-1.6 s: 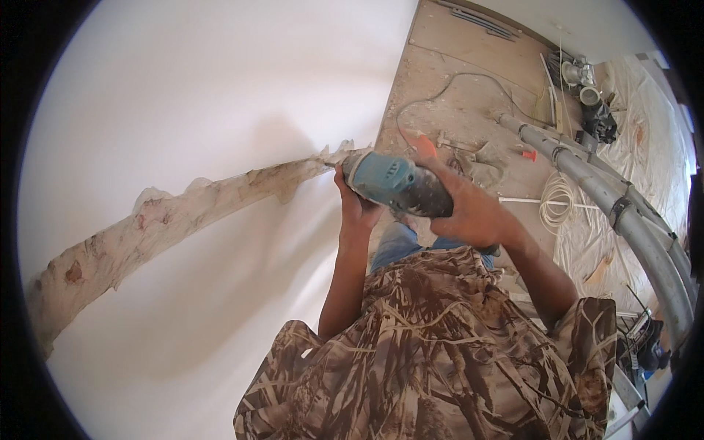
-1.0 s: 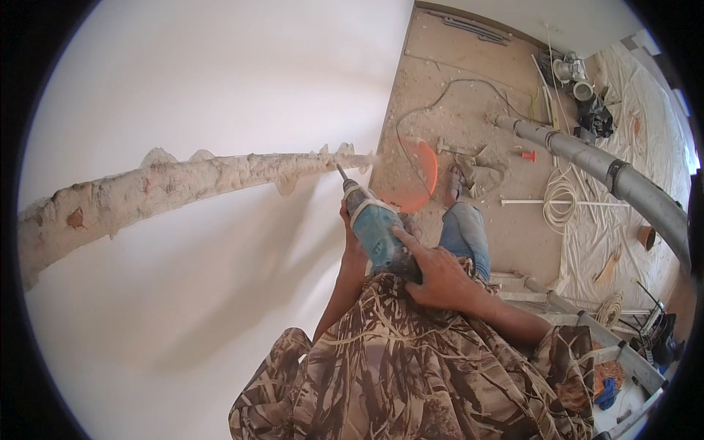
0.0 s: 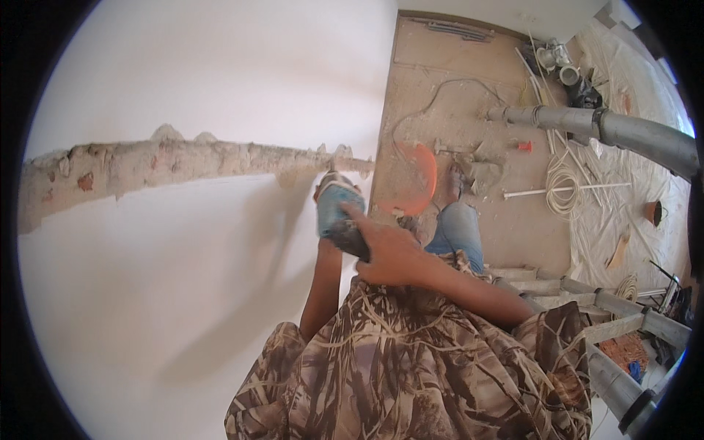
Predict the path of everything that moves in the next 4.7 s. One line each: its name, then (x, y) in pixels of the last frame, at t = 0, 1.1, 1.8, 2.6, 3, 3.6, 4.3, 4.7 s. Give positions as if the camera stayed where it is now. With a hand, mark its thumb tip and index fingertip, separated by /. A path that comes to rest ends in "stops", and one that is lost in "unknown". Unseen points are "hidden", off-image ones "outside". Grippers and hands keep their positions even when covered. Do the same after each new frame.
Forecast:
teal corded rotary hammer drill: (340, 209) (365, 216) (364, 218) (392, 213) (417, 180) (431, 160) (397, 183) (382, 208)
left hand: (314, 187)/(339, 179) (333, 187)/(359, 186) (332, 190)/(361, 187) (352, 188)/(382, 185) (366, 170)/(395, 168) (371, 155)/(396, 154) (354, 166)/(385, 166) (344, 185)/(374, 185)
right hand: (364, 259)/(352, 201) (390, 264)/(389, 207) (390, 272)/(388, 214) (424, 265)/(427, 201) (462, 213)/(451, 161) (480, 180)/(464, 145) (430, 216)/(430, 167) (413, 253)/(415, 194)

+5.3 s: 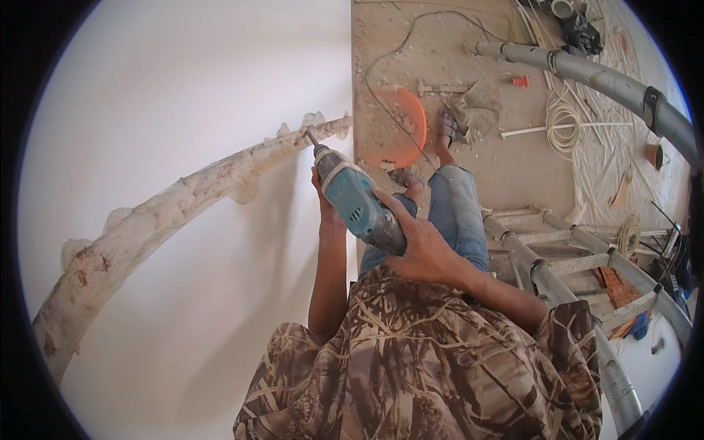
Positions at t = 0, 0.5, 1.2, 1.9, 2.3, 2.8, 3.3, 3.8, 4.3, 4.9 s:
teal corded rotary hammer drill: (353, 198) (378, 206) (347, 183) (328, 158) (372, 190) (359, 197) (373, 188) (399, 167) (345, 178) (401, 179)
left hand: (311, 167)/(342, 160) (337, 172)/(370, 169) (310, 158)/(340, 151) (307, 144)/(338, 136) (333, 165)/(363, 156) (320, 171)/(351, 159) (332, 163)/(364, 155) (346, 144)/(372, 141) (307, 157)/(341, 149) (346, 154)/(368, 155)
right hand: (394, 252)/(383, 184) (412, 260)/(410, 199) (379, 232)/(371, 176) (337, 193)/(334, 148) (408, 239)/(391, 184) (397, 250)/(380, 194) (407, 243)/(405, 185) (449, 220)/(435, 168) (377, 228)/(375, 162) (449, 233)/(438, 175)

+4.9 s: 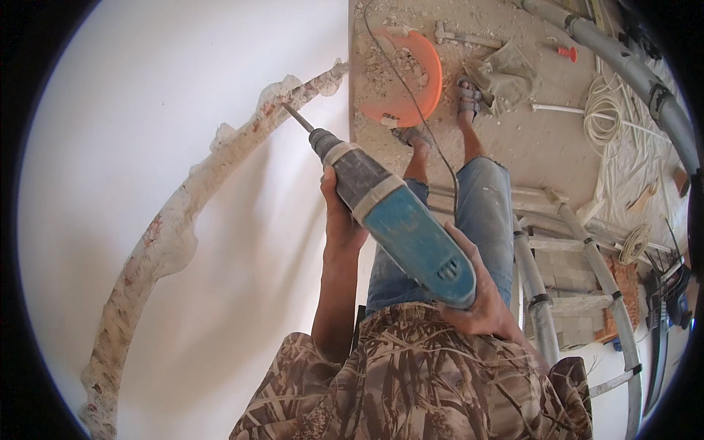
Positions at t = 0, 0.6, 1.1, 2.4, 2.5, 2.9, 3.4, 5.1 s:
teal corded rotary hammer drill: (396, 218) (365, 204) (410, 204) (360, 215) (335, 224) (382, 240) (311, 244) (413, 227)
left hand: (322, 168)/(357, 156) (305, 159)/(341, 150) (323, 160)/(367, 148) (292, 169)/(335, 155) (279, 176)/(328, 160) (308, 188)/(353, 172) (256, 178)/(306, 161) (326, 184)/(364, 169)
right hand: (442, 310)/(448, 224) (404, 303)/(411, 213) (472, 306)/(465, 206) (405, 313)/(412, 213) (375, 322)/(376, 229) (426, 341)/(443, 251) (348, 351)/(352, 248) (473, 315)/(470, 223)

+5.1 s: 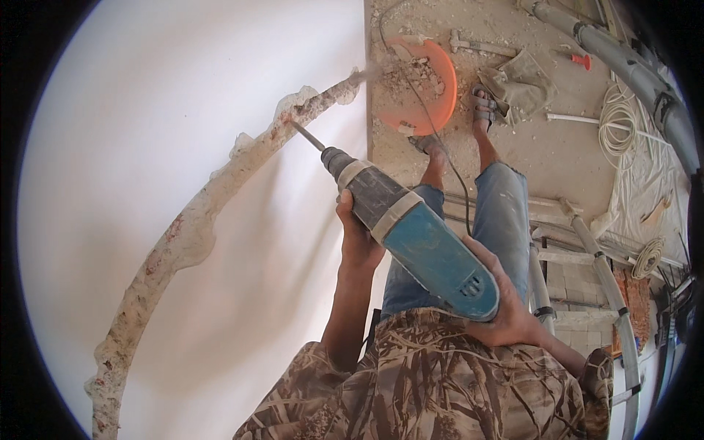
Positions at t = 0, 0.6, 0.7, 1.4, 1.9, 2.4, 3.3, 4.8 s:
teal corded rotary hammer drill: (414, 235) (340, 252) (336, 252) (348, 244) (401, 247) (372, 230) (378, 248) (309, 278)
left hand: (335, 192)/(373, 179) (284, 197)/(335, 179) (282, 195)/(335, 179) (289, 194)/(336, 176) (329, 201)/(372, 185) (304, 181)/(346, 167) (308, 200)/(352, 184) (255, 210)/(314, 184)
right hand: (466, 323)/(466, 234) (382, 349)/(381, 258) (379, 350)/(373, 265) (389, 333)/(384, 249) (438, 336)/(457, 256) (417, 321)/(423, 232) (420, 338)/(428, 251) (346, 380)/(334, 300)

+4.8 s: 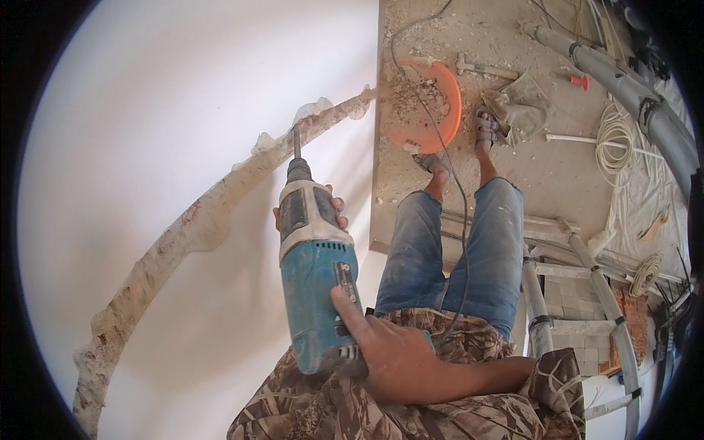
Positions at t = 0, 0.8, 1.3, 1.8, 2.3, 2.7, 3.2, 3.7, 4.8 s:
teal corded rotary hammer drill: (319, 269) (413, 242) (346, 255) (415, 256) (373, 257) (301, 276) (349, 265) (392, 243) (369, 238)
left hand: (270, 205)/(328, 186) (339, 202)/(377, 192) (300, 202)/(346, 189) (336, 212)/(385, 201) (304, 210)/(357, 199) (268, 209)/(322, 194) (330, 198)/(376, 190) (343, 187)/(386, 180) (334, 183)/(367, 175)
right hand: (349, 372)/(344, 288) (459, 335)/(462, 245) (376, 350)/(382, 266) (456, 346)/(468, 257) (418, 353)/(424, 258) (318, 375)/(323, 291) (349, 365)/(359, 280) (412, 329)/(436, 250) (381, 316)/(395, 247)

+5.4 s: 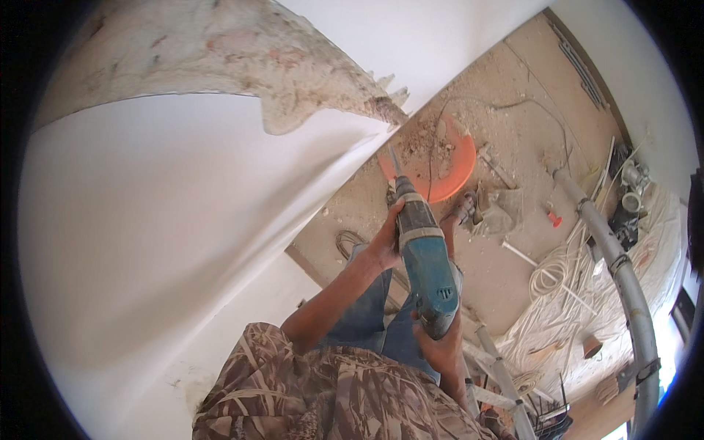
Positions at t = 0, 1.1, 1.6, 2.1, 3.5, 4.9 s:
teal corded rotary hammer drill: (424, 253) (363, 254) (369, 250) (325, 232) (339, 252) (446, 243)
left hand: (398, 199)/(423, 207) (338, 193)/(364, 207) (354, 180)/(376, 199) (342, 185)/(367, 203) (356, 192)/(381, 209) (453, 186)/(460, 197)
right hand: (417, 328)/(446, 285) (364, 312)/(391, 266) (365, 304)/(396, 268) (403, 283)/(423, 277) (448, 230)/(469, 216) (466, 249)/(455, 233)

